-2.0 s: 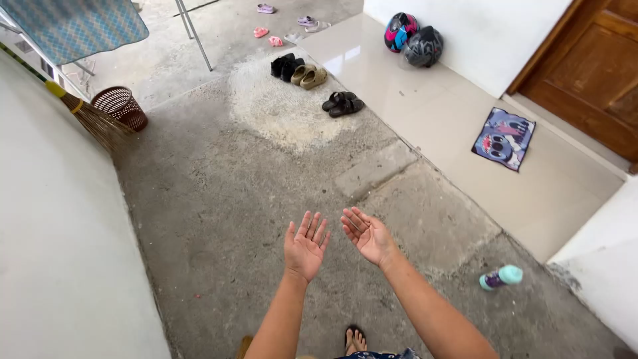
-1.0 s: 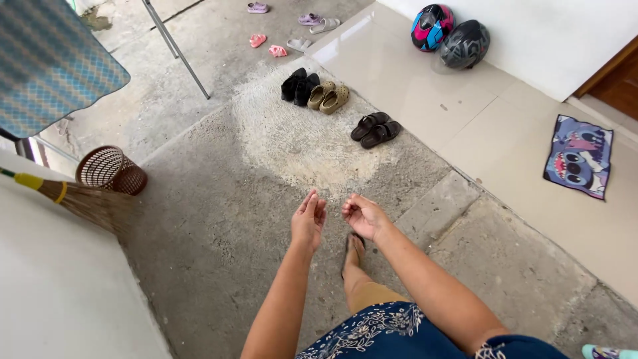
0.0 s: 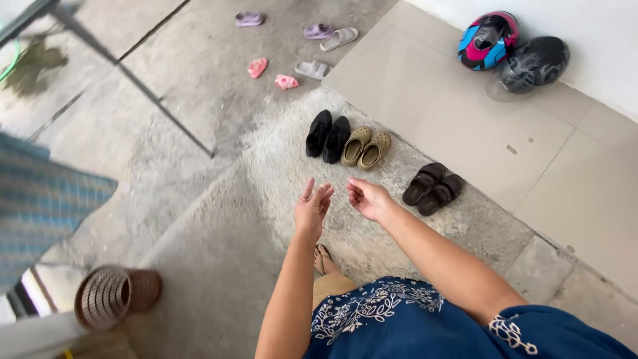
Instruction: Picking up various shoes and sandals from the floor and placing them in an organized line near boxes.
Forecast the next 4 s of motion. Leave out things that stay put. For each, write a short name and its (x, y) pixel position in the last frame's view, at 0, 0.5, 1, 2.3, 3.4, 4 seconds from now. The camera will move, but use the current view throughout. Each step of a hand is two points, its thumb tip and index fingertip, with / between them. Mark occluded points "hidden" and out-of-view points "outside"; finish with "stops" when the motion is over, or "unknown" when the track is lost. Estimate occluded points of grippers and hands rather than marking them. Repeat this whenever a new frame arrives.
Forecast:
black sneaker (left shoe): (318, 133) (318, 133) (318, 133) (335, 73) (503, 287) outside
black sneaker (right shoe): (336, 139) (336, 139) (336, 139) (357, 80) (506, 350) outside
left hand: (316, 182)/(309, 173) (316, 125)/(319, 124) (310, 133)/(310, 134) (328, 91)/(329, 91) (467, 275)/(490, 284) outside
right hand: (348, 176)/(346, 177) (344, 130)/(338, 131) (331, 136)/(329, 138) (346, 94)/(353, 88) (462, 315)/(498, 334) outside

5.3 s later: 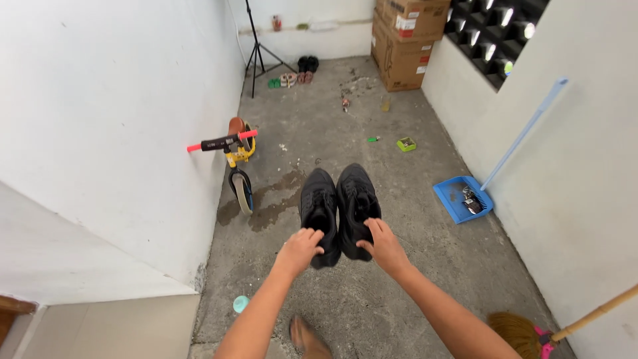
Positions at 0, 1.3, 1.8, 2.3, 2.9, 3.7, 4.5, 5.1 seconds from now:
black sneaker (left shoe): (319, 214) (284, 59) (284, 36) (301, 12) (316, 1) (323, 30) (324, 51) (324, 52)
black sneaker (right shoe): (358, 209) (308, 68) (304, 44) (318, 25) (329, 18) (333, 45) (334, 63) (333, 53)
left hand: (323, 252)/(320, 235) (284, 78)/(283, 72) (283, 51)/(282, 47) (299, 26)/(299, 22) (315, 16)/(314, 13) (322, 45)/(321, 43) (325, 66)/(325, 65) (335, 57)/(336, 56)
right hand: (357, 244)/(366, 222) (306, 71)/(311, 64) (299, 42)/(303, 36) (315, 24)/(317, 18) (328, 19)/(328, 15) (332, 49)/(332, 47) (335, 69)/(334, 68) (338, 55)/(338, 54)

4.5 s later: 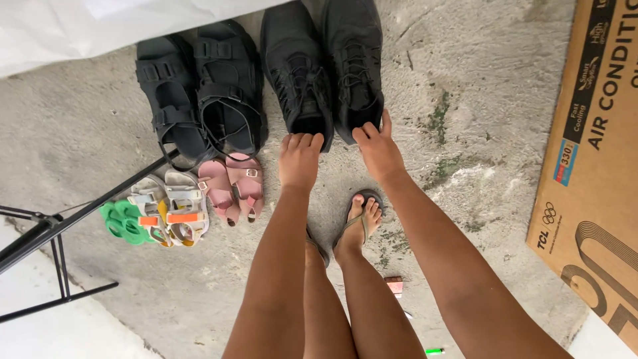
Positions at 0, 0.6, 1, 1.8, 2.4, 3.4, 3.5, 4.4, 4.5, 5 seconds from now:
black sneaker (right shoe): (354, 66) (340, 60) stops
left hand: (316, 147)/(317, 143) (374, 162)/(380, 131) (600, 252)/(591, 185) outside outside outside outside outside outside outside
right hand: (364, 145)/(355, 138) (393, 162)/(397, 147) (604, 234)/(611, 210) outside outside outside outside outside outside outside

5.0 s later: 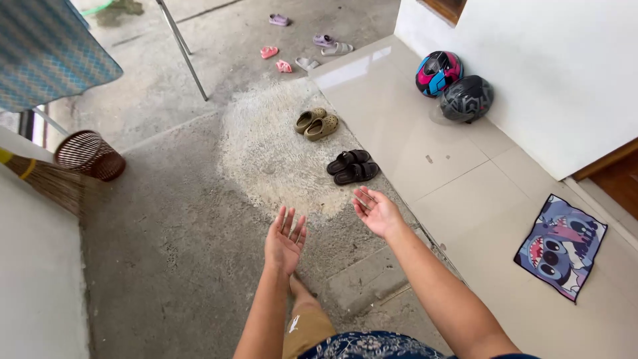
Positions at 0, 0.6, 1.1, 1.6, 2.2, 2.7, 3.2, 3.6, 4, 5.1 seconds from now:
dark brown two-strap sandal (left): (348, 161) (348, 161) (348, 161) (348, 161) (355, 170) (364, 162) (386, 127) (435, 112) (446, 198) outside
dark brown two-strap sandal (right): (357, 174) (357, 174) (357, 174) (357, 174) (368, 181) (377, 177) (401, 134) (441, 123) (446, 221) outside
left hand: (277, 217)/(283, 205) (300, 109)/(309, 109) (329, 116)/(334, 122) (342, 145)/(343, 149) (350, 170)/(348, 178) (356, 167)/(357, 172) (376, 124)/(379, 139) (421, 106)/(425, 127) (448, 197)/(446, 216) outside
right hand: (370, 191)/(363, 188) (351, 137)/(348, 135) (360, 152)/(358, 151) (352, 168)/(350, 167) (361, 184)/(356, 186) (364, 182)/(362, 182) (387, 136)/(387, 137) (424, 118)/(433, 120) (441, 213)/(444, 217) outside

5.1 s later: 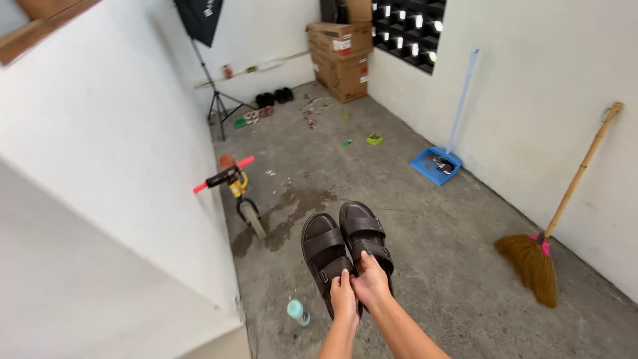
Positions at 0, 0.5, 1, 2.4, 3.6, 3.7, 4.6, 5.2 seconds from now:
dark brown two-strap sandal (left): (328, 259) (334, 194) (317, 143) (258, 63) (269, 73) (271, 80) (274, 105) (276, 98)
dark brown two-strap sandal (right): (366, 242) (364, 191) (340, 143) (276, 71) (282, 76) (283, 83) (284, 104) (286, 100)
left hand: (344, 268)/(352, 277) (343, 200)/(349, 206) (324, 153)/(329, 156) (263, 75)/(265, 77) (271, 83)/(274, 85) (273, 89)/(275, 91) (276, 114)/(278, 118) (277, 109)/(280, 111)
right hand: (365, 251)/(361, 247) (359, 191)/(357, 191) (337, 141)/(334, 145) (277, 71)/(275, 75) (281, 80)/(280, 82) (282, 87)/(282, 88) (284, 109)/(284, 108) (286, 105)/(285, 106)

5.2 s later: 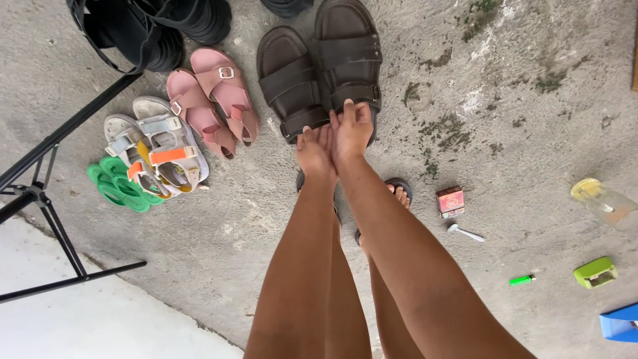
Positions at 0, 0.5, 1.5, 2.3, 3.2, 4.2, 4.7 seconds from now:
dark brown two-strap sandal (left): (294, 88) (295, 80) (418, 166) hidden hidden hidden hidden
dark brown two-strap sandal (right): (349, 65) (347, 66) (364, 74) (364, 74) hidden hidden hidden
metal spoon: (466, 233) (466, 233) (466, 233) (424, 203) (457, 215) outside (635, 207)
left hand: (305, 128)/(315, 123) (312, 116)/(321, 109) (497, 214)/(488, 213) (436, 198)/(430, 192) (458, 219)/(459, 211) outside outside
right hand: (351, 100)/(351, 110) (339, 101)/(338, 99) (480, 226)/(479, 223) (418, 201)/(420, 207) (451, 216)/(452, 221) outside (633, 213)/outside

